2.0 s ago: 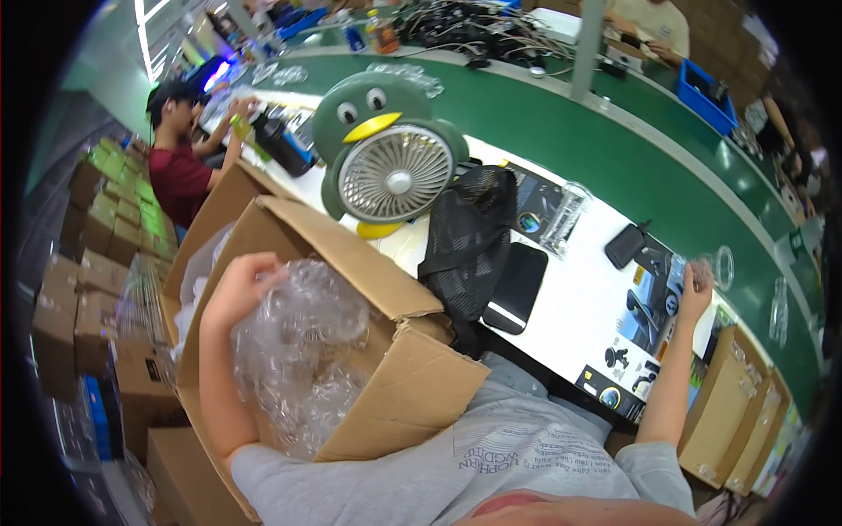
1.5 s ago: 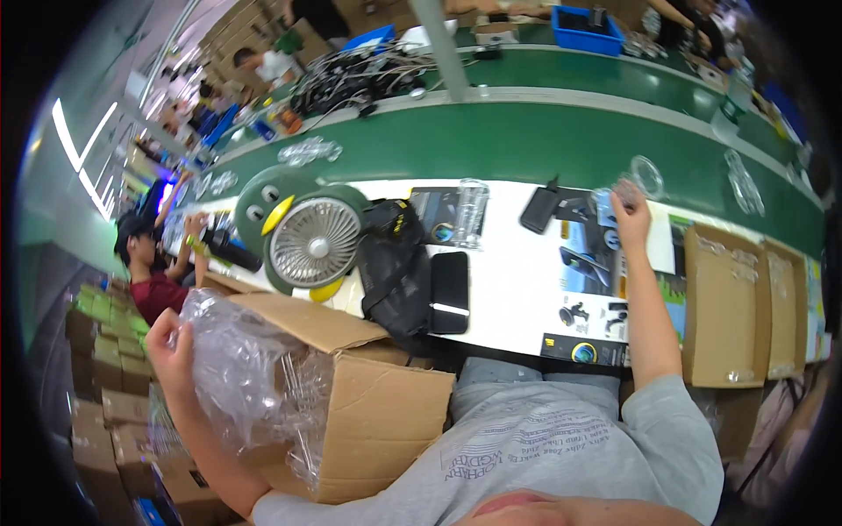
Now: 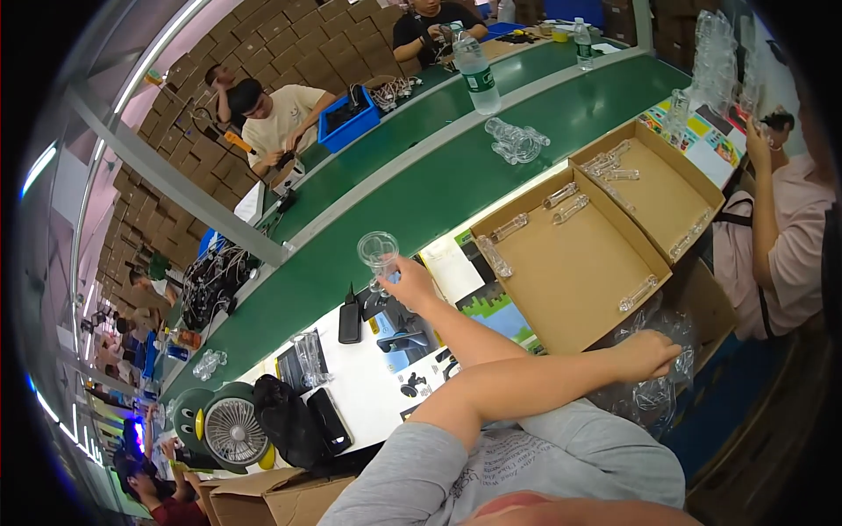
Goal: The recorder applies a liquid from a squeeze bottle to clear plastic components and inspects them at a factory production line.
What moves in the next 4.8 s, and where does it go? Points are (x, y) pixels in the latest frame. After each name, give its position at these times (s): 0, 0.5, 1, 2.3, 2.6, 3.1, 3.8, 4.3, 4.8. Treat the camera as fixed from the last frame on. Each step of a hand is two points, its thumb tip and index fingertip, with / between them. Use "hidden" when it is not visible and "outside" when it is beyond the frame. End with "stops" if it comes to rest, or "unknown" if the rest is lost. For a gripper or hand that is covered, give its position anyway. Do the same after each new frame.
crumpled clear plastic bag: (651, 362) (657, 352) (619, 365) stops
clear plastic figure legs with round rim: (382, 263) (384, 260) (387, 252) (549, 112) (510, 137) (387, 146) (305, 285) (303, 254) (308, 280)
clear plastic figure torso with arms: (517, 142) (517, 142) (517, 142) (517, 142) (471, 157) (315, 185) (284, 242) (266, 298) (257, 317)
left hand: (663, 367)/(663, 358) (640, 377)/(650, 362) (520, 375)/(545, 363) (217, 399)/(209, 399) (215, 386)/(206, 384) (267, 270)/(281, 251) (260, 275)/(282, 255) (225, 313)/(236, 293) (207, 336)/(212, 304)
right hand: (380, 280)/(383, 262) (384, 276)/(389, 259) (386, 272)/(392, 248) outside (493, 131)/(500, 134) (367, 173)/(371, 162) (322, 292)/(304, 264) (312, 296)/(308, 235) (317, 312)/(304, 255)

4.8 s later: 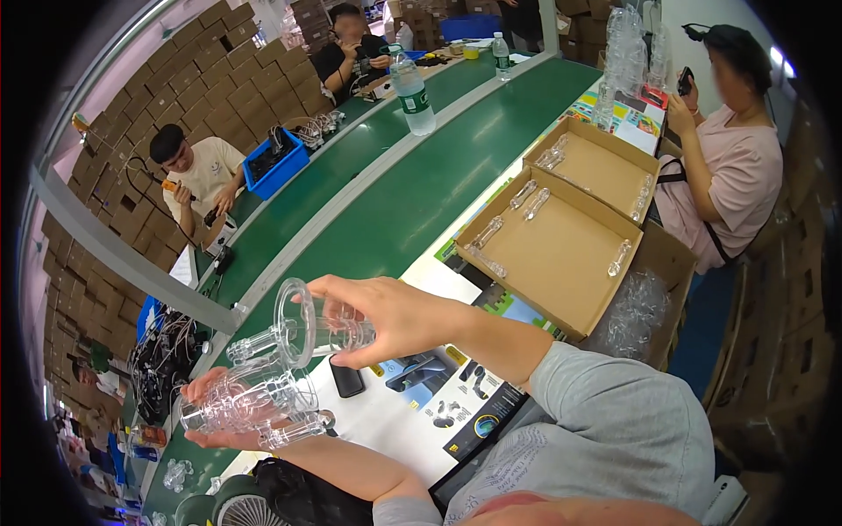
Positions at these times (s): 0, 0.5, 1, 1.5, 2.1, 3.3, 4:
clear plastic figure legs with round rim: (320, 326) (319, 323) (320, 322) (320, 330) (353, 347) (344, 362) (343, 369)
left hand: (191, 434)/(184, 391) (184, 416)/(181, 381) (184, 418)/(185, 381) (184, 423)/(185, 393) (187, 432)/(186, 399) (191, 441)/(184, 396) (191, 452)/(182, 406)
right hand: (343, 363)/(307, 296) (343, 361)/(309, 290) (342, 361)/(308, 290) (338, 375)/(305, 291) (373, 370)/(340, 319) (363, 378)/(321, 333) (368, 384)/(319, 341)

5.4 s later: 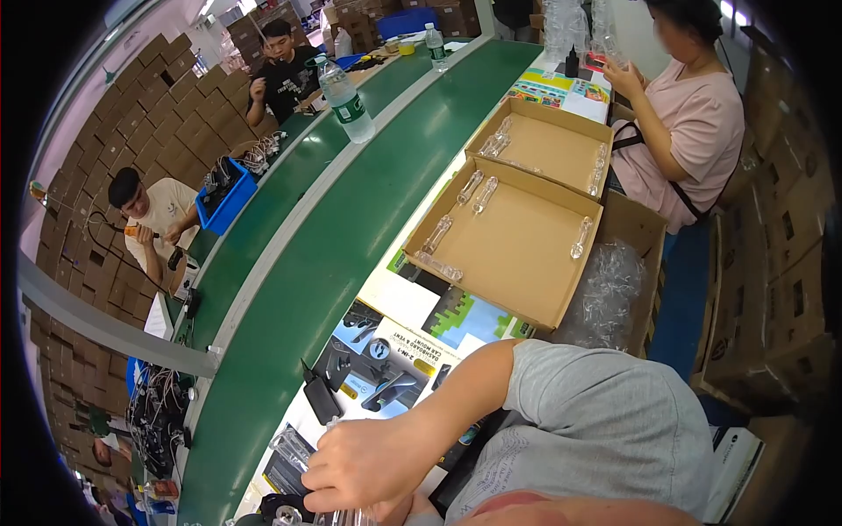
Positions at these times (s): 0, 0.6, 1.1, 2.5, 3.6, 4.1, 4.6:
clear plastic figure legs with round rim: hidden hidden hidden hidden (328, 366) (343, 365) (288, 297)
clear plastic figure torso with arms: (335, 518) (341, 435) (350, 431) hidden (246, 410) (239, 436) (234, 339)
right hand: (367, 505)/(329, 492) (370, 513)/(340, 500) (361, 507)/(338, 498) (363, 505)/(335, 498) (322, 398)/(290, 368) (333, 405)/(310, 392) (301, 304)/(282, 294)

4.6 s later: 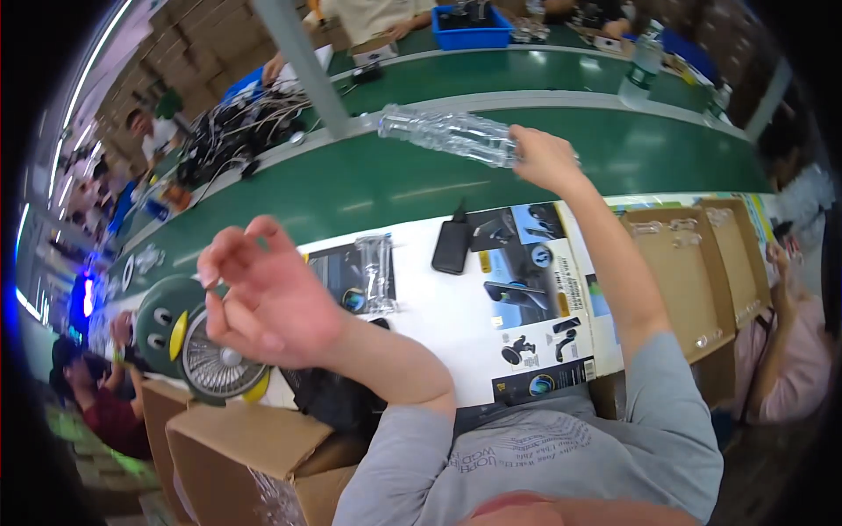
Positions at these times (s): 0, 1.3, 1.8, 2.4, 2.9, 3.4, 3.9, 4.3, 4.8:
clear plastic figure torso with arms: (432, 129) (421, 165) stops
left hand: (211, 308)/(272, 350) (534, 312)/(529, 316) (594, 297)/(566, 313) (543, 203)/(579, 206) (617, 267)/(628, 296) (586, 334)/(595, 289) (248, 462)/(228, 464) (274, 496)/(261, 479) (279, 479)/(264, 455)
right hand: (521, 165)/(512, 142) (521, 155)/(469, 166) (544, 221)/(508, 267) (633, 239)/(612, 294) (584, 310)/(569, 279) (669, 362)/(653, 352) (692, 270)/(666, 288) (686, 258)/(664, 280) (682, 262)/(660, 286)

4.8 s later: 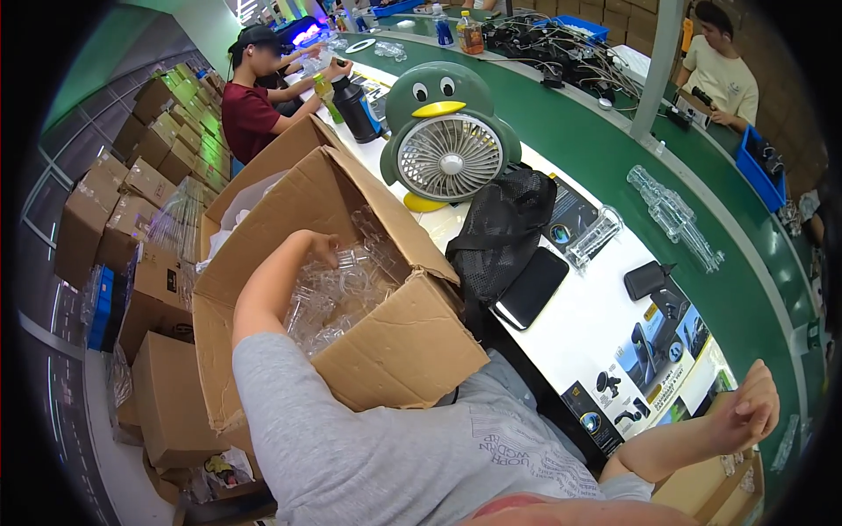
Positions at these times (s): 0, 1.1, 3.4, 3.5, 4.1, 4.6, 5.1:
bunch of clear plastic leg parts: (345, 274) (350, 278) (682, 267) (679, 265) (619, 231) (590, 241) (583, 231)
left hand: (332, 272)/(341, 247) (339, 291)/(341, 252) (663, 300)/(672, 173) (661, 297)/(672, 175) (626, 216)/(621, 171) (577, 222)/(576, 197) (576, 191)/(562, 168)
right hand: (764, 406)/(739, 415) (754, 414)/(731, 415) (715, 287)/(708, 262) (712, 283)/(704, 259) (660, 245)/(651, 239) (627, 255)/(645, 263) (626, 267)/(641, 268)

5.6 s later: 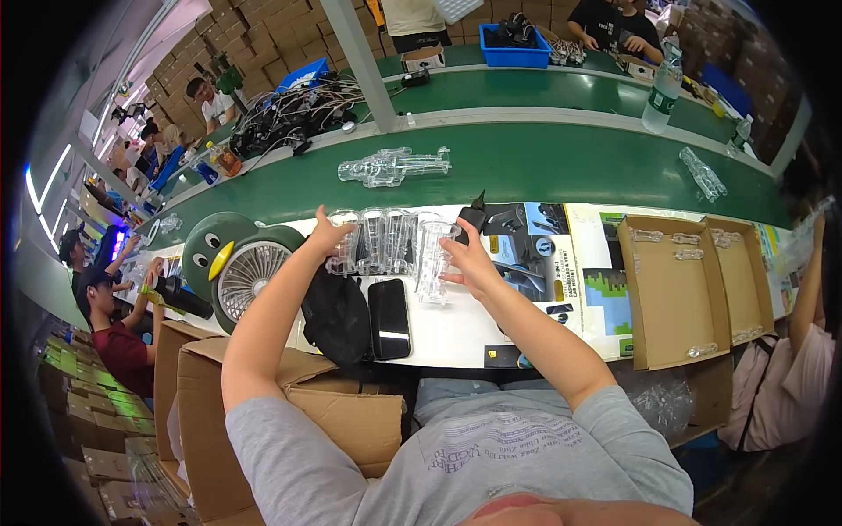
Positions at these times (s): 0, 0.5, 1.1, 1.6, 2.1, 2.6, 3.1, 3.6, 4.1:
bunch of clear plastic leg parts: (392, 247) (388, 242) (390, 243) (403, 224) stops
clear plastic figure legs with round rim: hidden hidden hidden (378, 230) (398, 235) (455, 74) (467, 88) (516, 162) (512, 168)
black squeeze bottle: (470, 220) (470, 220) (470, 220) (470, 220) (470, 220) (465, 232) (499, 183) (654, 164) (651, 168)
left hand: (355, 226)/(323, 208) (365, 239)/(347, 207) (371, 231)/(362, 201) (415, 243)/(384, 232) (405, 233)/(375, 218) (428, 54)/(440, 57) (424, 76)/(473, 60) (531, 173)/(523, 136) (531, 176)/(521, 141)
right hand: (440, 240)/(459, 222) (420, 223)/(436, 192) (419, 242)/(427, 213) (429, 254)/(431, 233) (442, 242)/(437, 221) (467, 226)/(454, 220) (500, 198)/(502, 167) (656, 153)/(648, 141) (652, 159)/(644, 138)

